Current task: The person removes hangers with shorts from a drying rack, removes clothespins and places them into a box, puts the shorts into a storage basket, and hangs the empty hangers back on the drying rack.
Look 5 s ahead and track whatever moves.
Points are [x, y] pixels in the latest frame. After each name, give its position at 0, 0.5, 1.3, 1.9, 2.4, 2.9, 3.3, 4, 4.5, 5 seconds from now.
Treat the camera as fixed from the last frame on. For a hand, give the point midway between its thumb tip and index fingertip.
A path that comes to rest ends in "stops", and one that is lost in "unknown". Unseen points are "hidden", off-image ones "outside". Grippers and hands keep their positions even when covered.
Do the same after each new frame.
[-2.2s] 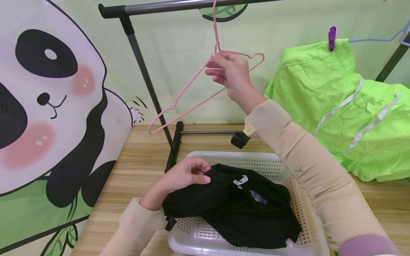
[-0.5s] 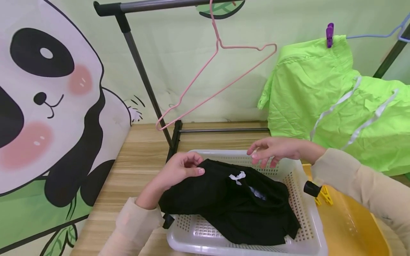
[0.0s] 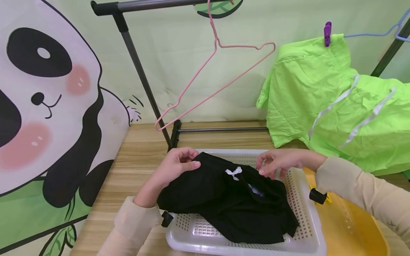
black shorts: [229, 198] [228, 196] [227, 194] [227, 190] [233, 184] [242, 179] [249, 175] [264, 165] [270, 172] [257, 181]
left hand: [198, 159] [194, 155] [191, 151] [190, 146] [197, 138] [208, 133] [212, 129] [229, 121] [234, 130] [213, 137]
right hand: [252, 167] [256, 179] [262, 186] [271, 168] [277, 153] [284, 142] [289, 130] [304, 119] [298, 127] [288, 145]

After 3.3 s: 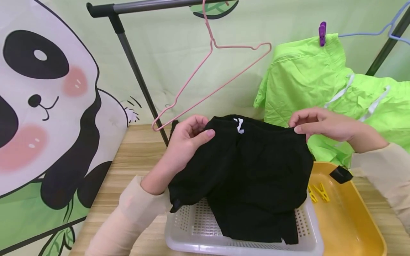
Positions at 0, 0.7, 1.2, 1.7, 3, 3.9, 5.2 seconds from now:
black shorts: [245, 175] [260, 164] [266, 172] [254, 181] [241, 197] stops
left hand: [209, 129] [225, 121] [230, 130] [210, 137] [193, 157] [191, 163] [190, 159]
right hand: [285, 130] [299, 118] [294, 126] [284, 145] [272, 166] [264, 169] [277, 140]

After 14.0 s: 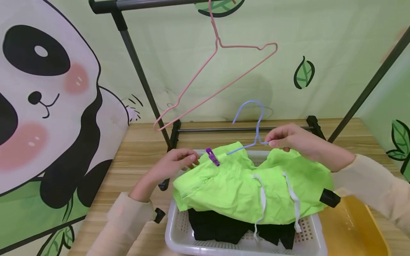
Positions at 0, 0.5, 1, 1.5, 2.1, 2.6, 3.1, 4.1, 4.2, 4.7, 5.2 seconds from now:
neon green shorts: [256, 188] [252, 191] [249, 192] [247, 194] [246, 197] [244, 196] [242, 196] [241, 194] [241, 194] [242, 193] [243, 190]
blue wire hanger: [258, 140] [250, 142] [244, 145] [237, 148] [230, 150] [223, 149] [220, 149] [217, 147] [217, 146] [216, 145] [214, 142]
purple clothespin: [213, 157] [209, 158] [204, 162] [199, 165] [191, 168] [185, 167] [181, 166] [180, 166] stops
light blue clothespin: hidden hidden [300, 169] [294, 171] [290, 162] [284, 161] [280, 158] [279, 155] [279, 154] [280, 150] [281, 145]
left hand: [195, 155] [201, 159] [199, 166] [194, 169] [187, 173] [181, 172] [178, 171] stops
right hand: [260, 143] [255, 146] [249, 150] [245, 151] [256, 141] [270, 144] [273, 147] [272, 144] [272, 144] [274, 141] [277, 136]

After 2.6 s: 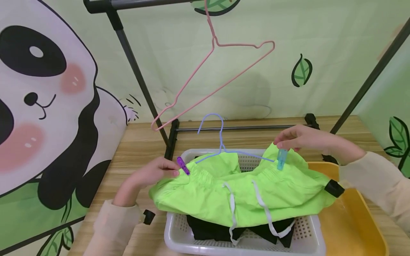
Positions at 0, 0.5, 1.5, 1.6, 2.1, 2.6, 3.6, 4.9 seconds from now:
neon green shorts: [242, 195] [240, 195] [240, 193] [240, 193] [241, 192] [241, 189] [243, 183] [239, 181]
blue wire hanger: [222, 148] [218, 148] [216, 146] [216, 146] [214, 144] [213, 141] [209, 137] [204, 136]
purple clothespin: [183, 166] [179, 165] [179, 165] [179, 165] [178, 164] [177, 163] [175, 161] [170, 160]
light blue clothespin: [282, 159] [278, 156] [277, 153] [277, 153] [278, 148] [279, 144] [288, 134] [312, 139]
left hand: [179, 171] [176, 171] [175, 171] [175, 171] [175, 170] [175, 168] [174, 167] [170, 165]
right hand: [268, 143] [271, 146] [270, 143] [271, 142] [273, 139] [275, 135] [286, 128] [304, 132]

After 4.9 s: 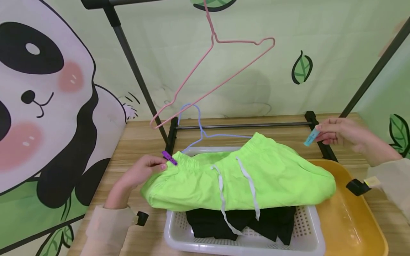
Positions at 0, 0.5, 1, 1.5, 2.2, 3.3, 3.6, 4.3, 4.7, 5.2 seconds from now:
neon green shorts: [239, 179] [235, 178] [230, 178] [226, 177] stops
blue wire hanger: [203, 134] [197, 133] [190, 133] [185, 133] [183, 133] [185, 133] stops
purple clothespin: [169, 158] [164, 159] [158, 159] [152, 159] stops
light blue clothespin: [312, 137] [323, 146] [326, 162] [328, 173] [327, 192] [325, 212] stops
left hand: [169, 163] [163, 165] [157, 166] [153, 166] stops
right hand: [304, 130] [311, 137] [312, 152] [312, 161] [309, 178] [308, 194] [308, 195] [313, 193] [311, 179] [306, 161]

